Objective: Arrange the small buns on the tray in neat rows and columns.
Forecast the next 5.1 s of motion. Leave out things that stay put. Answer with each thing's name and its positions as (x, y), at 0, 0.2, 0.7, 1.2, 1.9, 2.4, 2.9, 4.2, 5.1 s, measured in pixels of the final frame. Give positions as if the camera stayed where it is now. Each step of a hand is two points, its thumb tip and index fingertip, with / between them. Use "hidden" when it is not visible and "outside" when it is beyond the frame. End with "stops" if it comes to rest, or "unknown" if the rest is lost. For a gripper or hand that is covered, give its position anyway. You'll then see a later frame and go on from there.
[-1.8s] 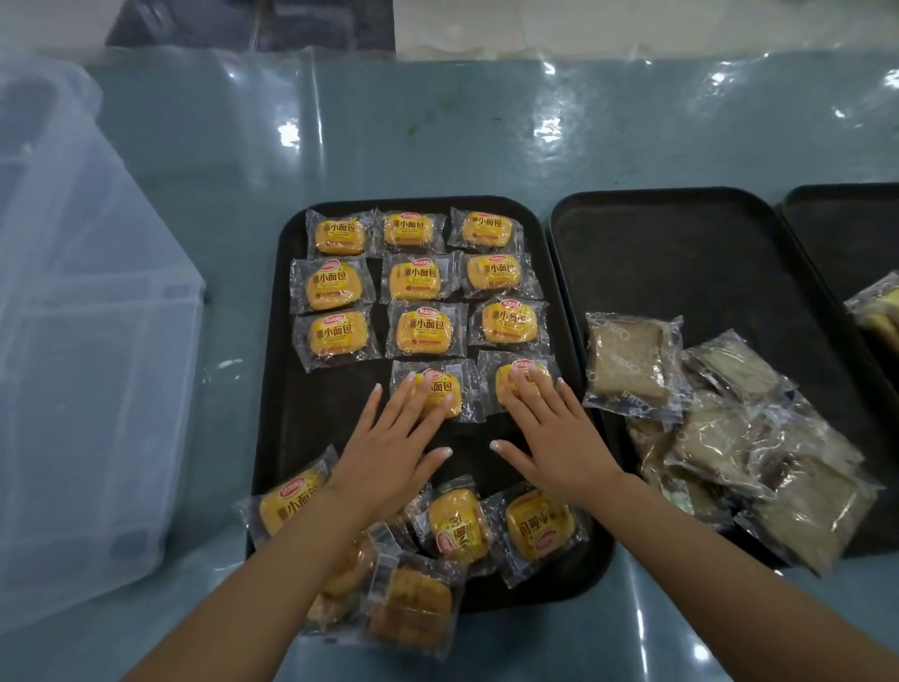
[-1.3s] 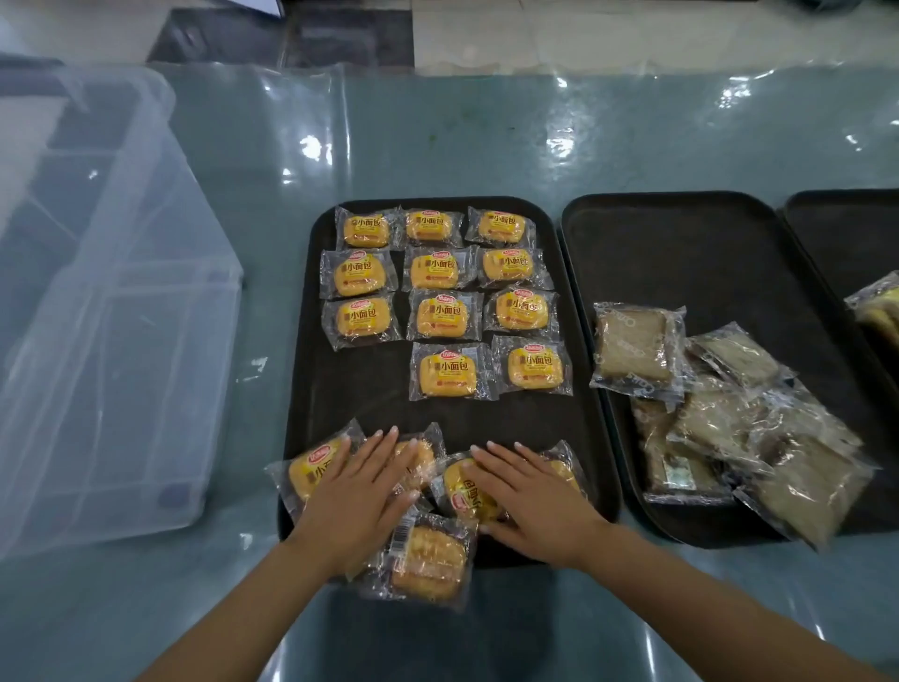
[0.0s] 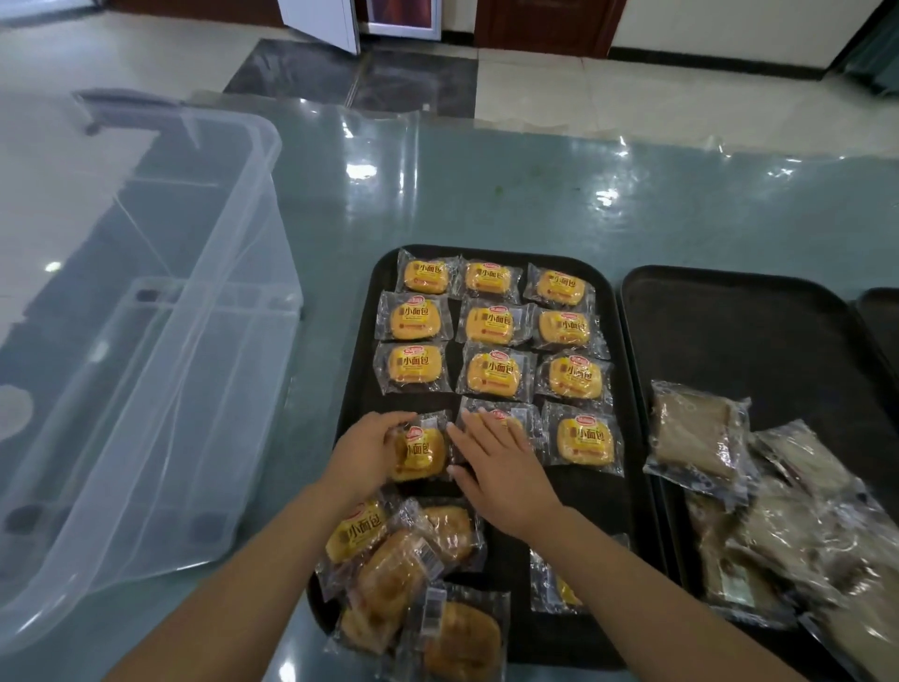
wrapped small yellow bun: (417, 450) (408, 441) (403, 442) (403, 441) (407, 425) stops
wrapped small yellow bun: (569, 584) (569, 584) (569, 584) (569, 584) (569, 584) (569, 568) (575, 559) (595, 573) (607, 535)
left hand: (397, 427)/(416, 410) (390, 413)/(399, 392) (384, 443)/(372, 417) (382, 445)/(371, 417) (423, 464)/(423, 419) (466, 551)/(473, 487) (466, 550)/(459, 509) (450, 585)/(436, 559) (460, 574)/(442, 496)
right hand: (454, 463)/(448, 418) (441, 464)/(430, 422) (422, 472)/(411, 428) (429, 469)/(427, 430) (482, 484)/(483, 431) (573, 554)/(575, 516) (594, 597)/(594, 551) (582, 625)/(577, 558) (539, 563)/(547, 513)

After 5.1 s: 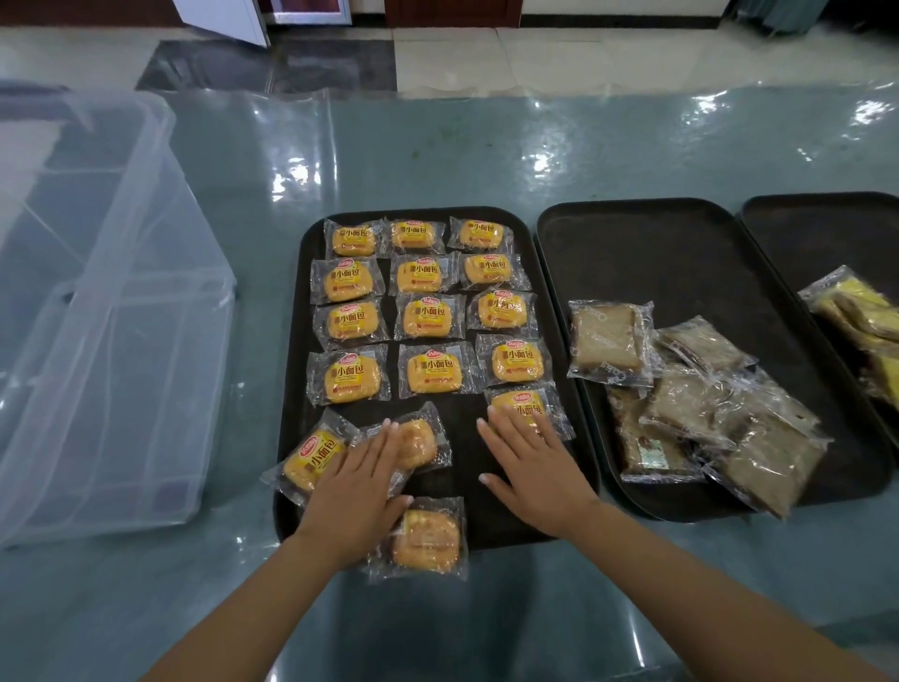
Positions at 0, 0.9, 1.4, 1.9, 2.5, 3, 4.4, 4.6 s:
wrapped small yellow bun: (523, 413) (518, 394) (518, 394) (515, 400) (518, 403) (517, 411) stops
wrapped small yellow bun: (413, 442) (414, 441) (448, 431) (447, 438) (444, 444) (431, 453) (432, 434) (434, 424)
wrapped small yellow bun: (315, 457) (315, 457) (315, 457) (315, 457) (315, 457) (315, 457) (307, 439) (311, 443)
wrapped small yellow bun: (331, 472) (331, 472) (331, 472) (331, 472) (331, 472) (331, 472) (351, 493) (351, 492)
left hand: (413, 485)/(390, 425) (417, 471)/(405, 421) (427, 430)/(431, 412) (427, 475)/(446, 438) (438, 474)/(444, 459) (421, 517)/(413, 460) (364, 472)/(346, 452) (365, 483)/(344, 461)
right hand: (482, 464)/(489, 426) (464, 478)/(436, 439) (479, 416)/(471, 389) (508, 443)/(500, 413) (503, 448)/(497, 418) (477, 495)/(440, 455) (425, 482)/(424, 438) (426, 479)/(432, 430)

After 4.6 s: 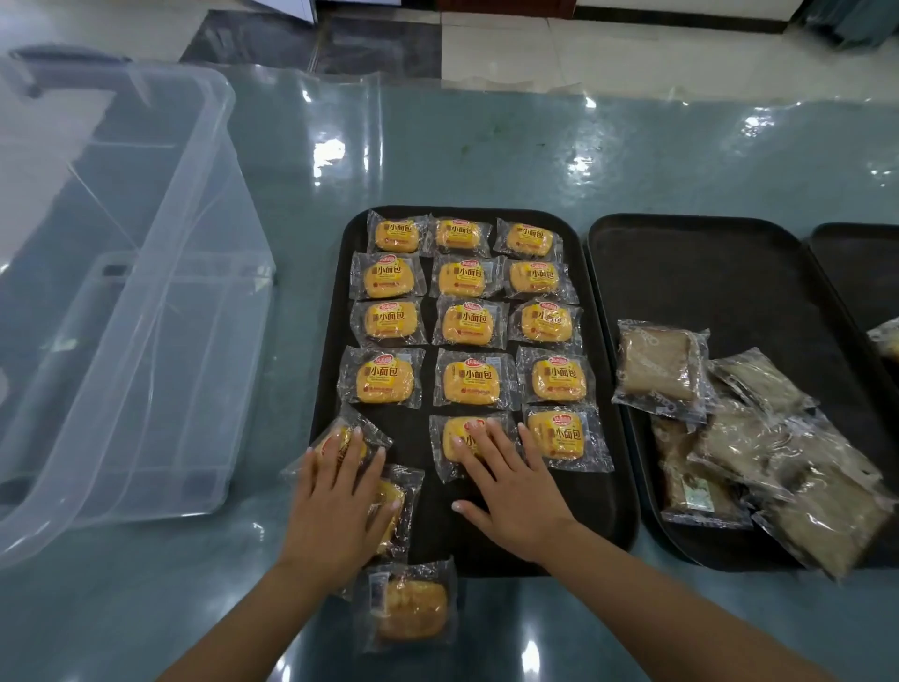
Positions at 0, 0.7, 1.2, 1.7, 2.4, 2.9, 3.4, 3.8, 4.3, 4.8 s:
wrapped small yellow bun: (341, 446) (346, 450) (353, 467) (364, 469) (380, 449) (385, 433) (379, 439) stops
wrapped small yellow bun: (385, 509) (389, 515) (391, 531) (404, 526) (404, 526) (404, 526) (409, 528) (415, 541) (503, 534) (576, 531)
wrapped small yellow bun: hidden hidden hidden (341, 577) (341, 577) (341, 577) (356, 563) (345, 549) (390, 541) (412, 531)
left hand: (393, 494)/(371, 465) (396, 500)/(378, 472) (394, 524)/(396, 492) (349, 497)/(350, 468) (357, 498)/(388, 432) (413, 474)/(404, 416) (372, 518)/(366, 474) (357, 571)/(363, 544) (397, 565)/(407, 522) (414, 550)/(420, 521)
right hand: (456, 496)/(464, 444) (526, 482)/(544, 424) (475, 484)/(478, 438) (475, 486)/(474, 444) (475, 480)/(480, 431) (470, 479)/(483, 429) (448, 529)/(433, 483) (440, 578)/(423, 527) (511, 578)/(508, 524) (550, 575)/(555, 515)

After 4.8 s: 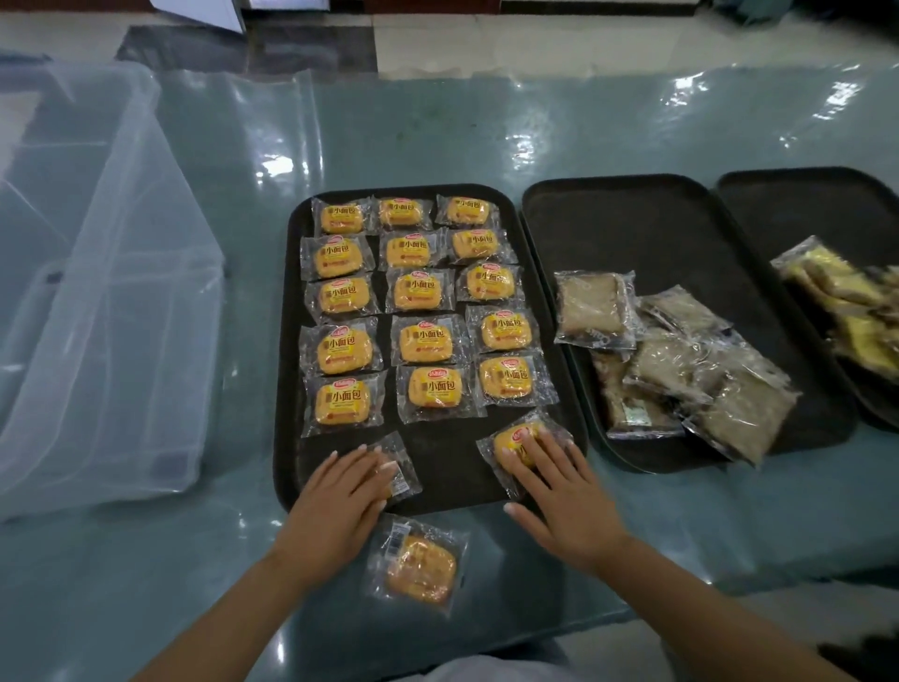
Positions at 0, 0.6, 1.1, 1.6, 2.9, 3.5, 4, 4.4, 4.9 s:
wrapped small yellow bun: (379, 474) (363, 484) (360, 465) stops
wrapped small yellow bun: (421, 568) (421, 568) (421, 568) (421, 568) (449, 427) (455, 456) (448, 464) (456, 467) (446, 473)
left hand: (382, 489)/(388, 470) (353, 509)/(353, 473) (328, 463)/(329, 433) (377, 507)/(385, 477) (395, 480)/(396, 437) (413, 507)/(421, 482) (430, 484)/(427, 457) (453, 488)/(444, 436) (384, 495)/(388, 462)
right hand: (509, 496)/(511, 447) (467, 494)/(468, 446) (497, 474)/(501, 438) (494, 477)/(504, 442) (474, 435)/(472, 436) (506, 482)/(477, 455) (500, 523)/(469, 486) (514, 498)/(479, 464) (490, 506)/(456, 477)

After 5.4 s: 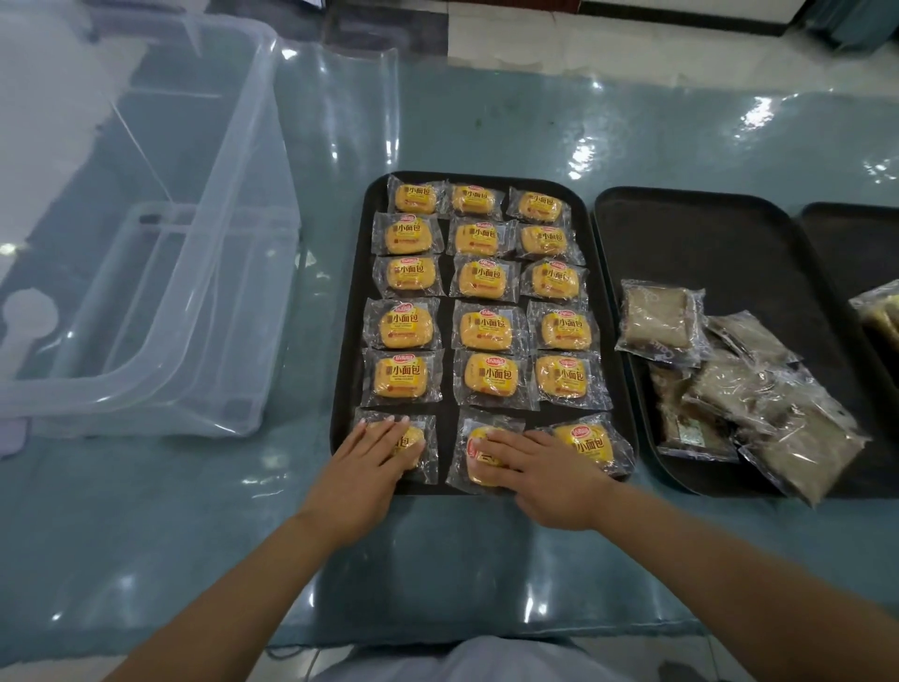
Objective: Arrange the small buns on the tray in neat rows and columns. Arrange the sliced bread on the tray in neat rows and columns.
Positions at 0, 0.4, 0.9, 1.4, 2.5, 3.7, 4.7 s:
wrapped small yellow bun: (584, 444) (584, 444) (584, 444) (581, 443) (565, 437) (647, 441) hidden
wrapped brown bread slice: (750, 339) (750, 339) (750, 339) (750, 339) (750, 339) (777, 331) (652, 239)
left hand: (381, 486)/(417, 442) (397, 470)/(401, 445) (410, 485)/(405, 439) (437, 481)/(439, 434) (458, 429)/(457, 376) (743, 352)/(668, 314) (636, 251)/(649, 226)
right hand: (510, 487)/(473, 465) (492, 486)/(476, 460) (470, 495)/(471, 442) (533, 455)/(537, 425) (553, 429)/(560, 382) (780, 355)/(728, 327) (695, 250)/(660, 241)

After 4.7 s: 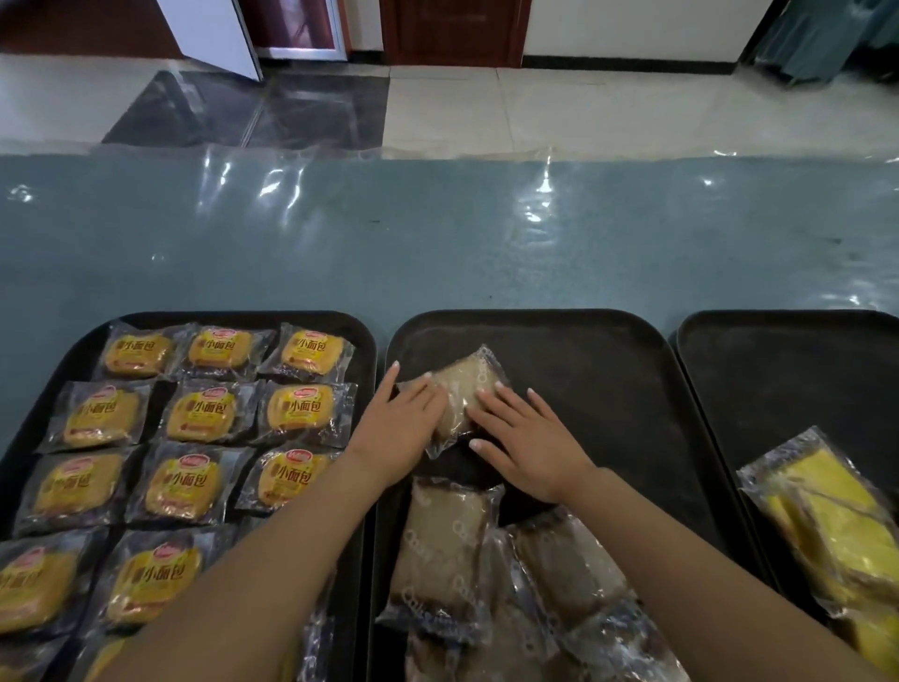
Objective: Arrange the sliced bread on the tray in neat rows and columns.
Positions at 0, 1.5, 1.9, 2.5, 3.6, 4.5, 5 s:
wrapped brown bread slice: (458, 394) (459, 368) stops
wrapped brown bread slice: (444, 551) (444, 551) (444, 551) (486, 569) (483, 570) (483, 570) (479, 591)
wrapped brown bread slice: (566, 565) (470, 479) (461, 446) (464, 451) (468, 434) (463, 438) (463, 438)
wrapped brown bread slice: (628, 650) (628, 650) (628, 650) (599, 618) (611, 402) (602, 369) (602, 369)
left hand: (428, 419)/(449, 378) (446, 528)/(444, 466) (432, 467)/(433, 418) (473, 584)/(473, 533) (508, 461)/(492, 400) (466, 532)/(469, 476) (458, 609)/(459, 549)
right hand: (477, 437)/(465, 399) (481, 515)/(487, 494) (474, 505)/(478, 442) (574, 580)/(564, 532) (567, 435)/(581, 390) (513, 536)/(509, 476) (522, 628)/(509, 578)

